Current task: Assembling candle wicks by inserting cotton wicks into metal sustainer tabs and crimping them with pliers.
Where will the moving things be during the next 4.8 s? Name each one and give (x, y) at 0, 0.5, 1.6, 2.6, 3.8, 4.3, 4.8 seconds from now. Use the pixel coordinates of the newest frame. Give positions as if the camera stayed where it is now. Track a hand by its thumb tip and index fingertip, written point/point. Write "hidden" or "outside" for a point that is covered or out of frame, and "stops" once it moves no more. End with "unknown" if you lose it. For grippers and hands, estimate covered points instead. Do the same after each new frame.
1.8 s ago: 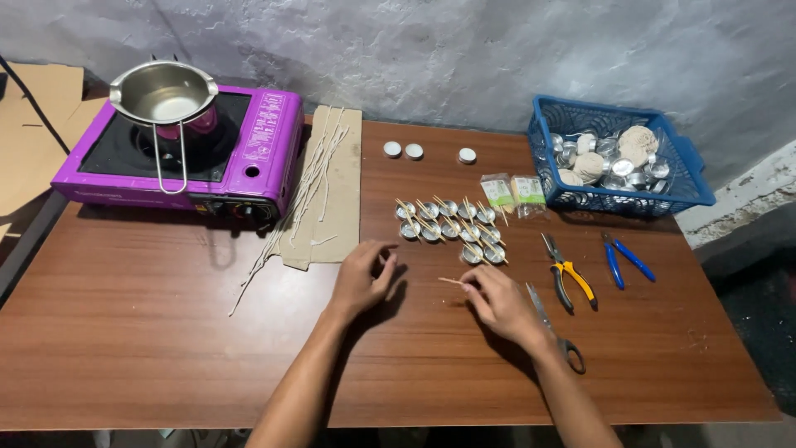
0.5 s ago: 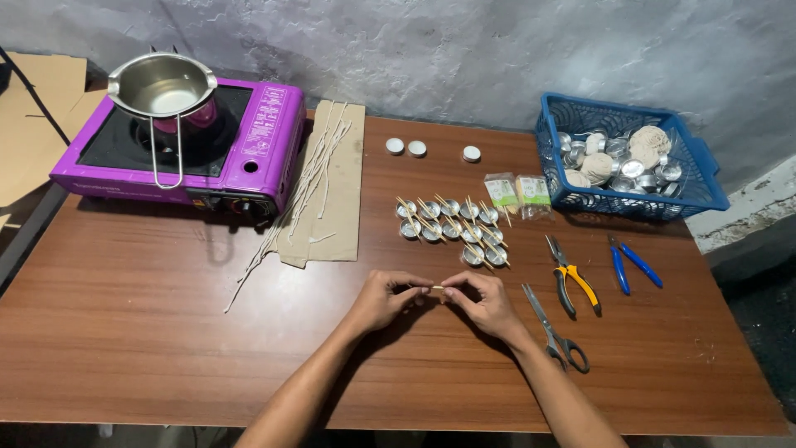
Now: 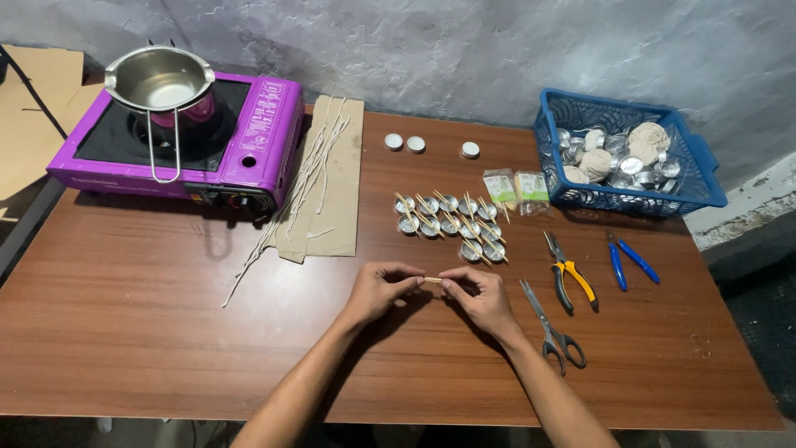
short white cotton wick: hidden hidden (462, 286) (438, 282) hidden hidden (438, 285)
left hand: (423, 283)/(424, 272) (425, 286)/(427, 278) (412, 278)/(413, 275) (424, 289)/(424, 289) (415, 293)/(418, 292) (415, 288)/(418, 288) (424, 289)/(434, 284)
right hand: (441, 284)/(437, 278) (444, 279)/(438, 277) (470, 289)/(472, 287) (445, 287)/(443, 284) (440, 293)/(435, 289) (440, 290)/(437, 289) (444, 288)/(440, 286)

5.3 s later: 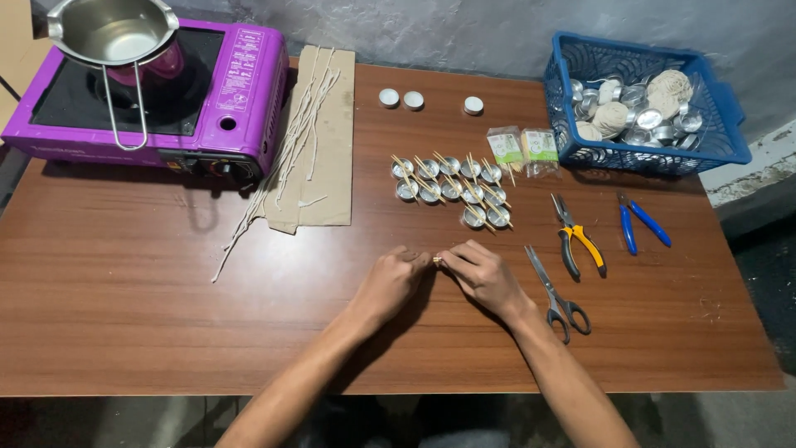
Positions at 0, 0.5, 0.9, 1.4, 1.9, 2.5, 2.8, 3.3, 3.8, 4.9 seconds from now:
thin copper wire piece: hidden hidden hidden hidden hidden hidden hidden hidden (588, 222) (499, 256)
left hand: (429, 272)/(432, 272) (426, 269)/(433, 265) (421, 263)/(432, 256) (423, 269)/(429, 263) (427, 268)/(435, 260) (420, 262)/(427, 254) (424, 263)/(429, 257) (422, 262)/(426, 257) (423, 266)/(426, 260) (435, 279)/(438, 272)
right hand: (444, 264)/(439, 262) (444, 260)/(440, 259) (446, 259)/(442, 257) (444, 262)/(441, 260) (448, 260)/(444, 254) (497, 243)/(493, 231) (602, 241)/(591, 235) (631, 248)/(621, 226) (574, 252)/(561, 245) (492, 258)/(492, 248)

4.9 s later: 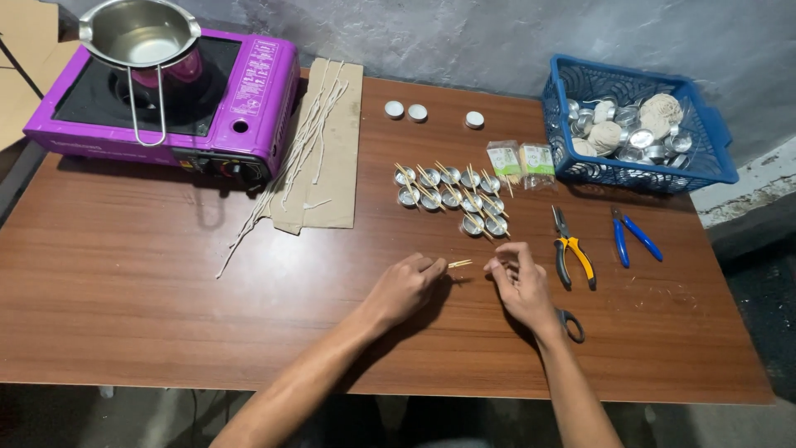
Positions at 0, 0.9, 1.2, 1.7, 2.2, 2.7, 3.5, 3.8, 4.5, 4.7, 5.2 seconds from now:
pair of wooden toothpicks: (455, 264) (461, 268) (461, 269) (463, 271) (468, 271) (464, 272) (459, 281) stops
short white cotton wick: (451, 265) (457, 268) (460, 269) (462, 271) (463, 271) (461, 272) (460, 280) stops
left hand: (439, 281)/(442, 275) (441, 283)/(448, 274) (442, 281)/(450, 270) (440, 279)/(451, 269) (443, 279)/(453, 269) (454, 287)/(457, 287) (452, 280)/(446, 296) (450, 284)/(458, 285) (445, 290)/(451, 286) stops
right hand: (494, 263)/(495, 253) (475, 276)/(468, 272) (472, 275)/(464, 268) (472, 279)/(466, 268) (474, 277)/(471, 270) (473, 278)/(472, 270) (469, 281)/(463, 279) (471, 284)/(464, 281) (469, 279)/(462, 276) stops

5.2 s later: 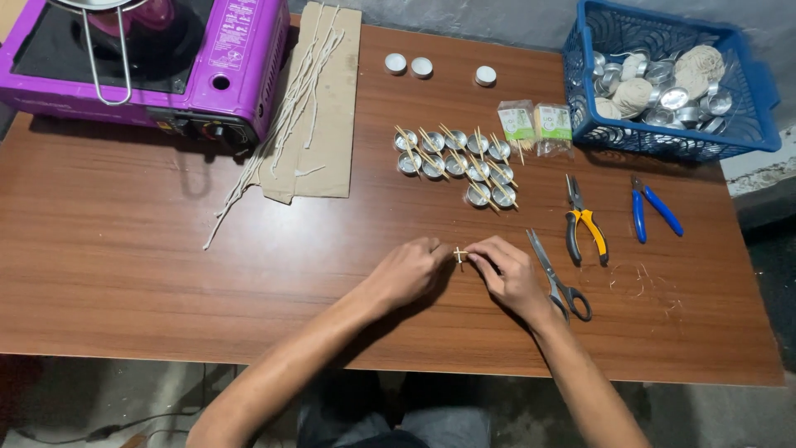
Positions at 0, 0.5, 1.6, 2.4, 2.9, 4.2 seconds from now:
left hand: (442, 267)/(447, 259) (446, 256)/(448, 271) (448, 254)/(451, 270) (450, 252)/(458, 255) (450, 255)/(458, 252) (444, 267)/(449, 281)

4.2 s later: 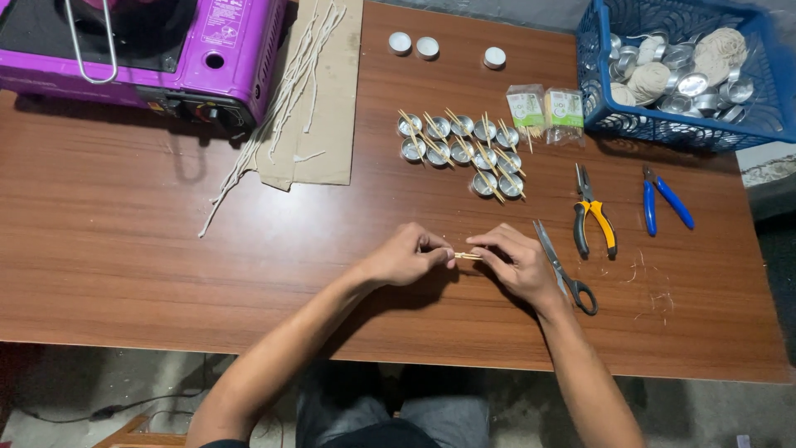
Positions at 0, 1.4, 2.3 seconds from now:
pair of wooden toothpicks: (465, 255) (464, 238) (468, 237)
short white cotton wick: (460, 255) (460, 240) (463, 239)
left hand: (447, 258)/(453, 272) (452, 248)/(457, 265) (454, 242)/(459, 258)
right hand: (474, 248)/(468, 244) (479, 243)/(475, 246) (475, 244)/(478, 227)

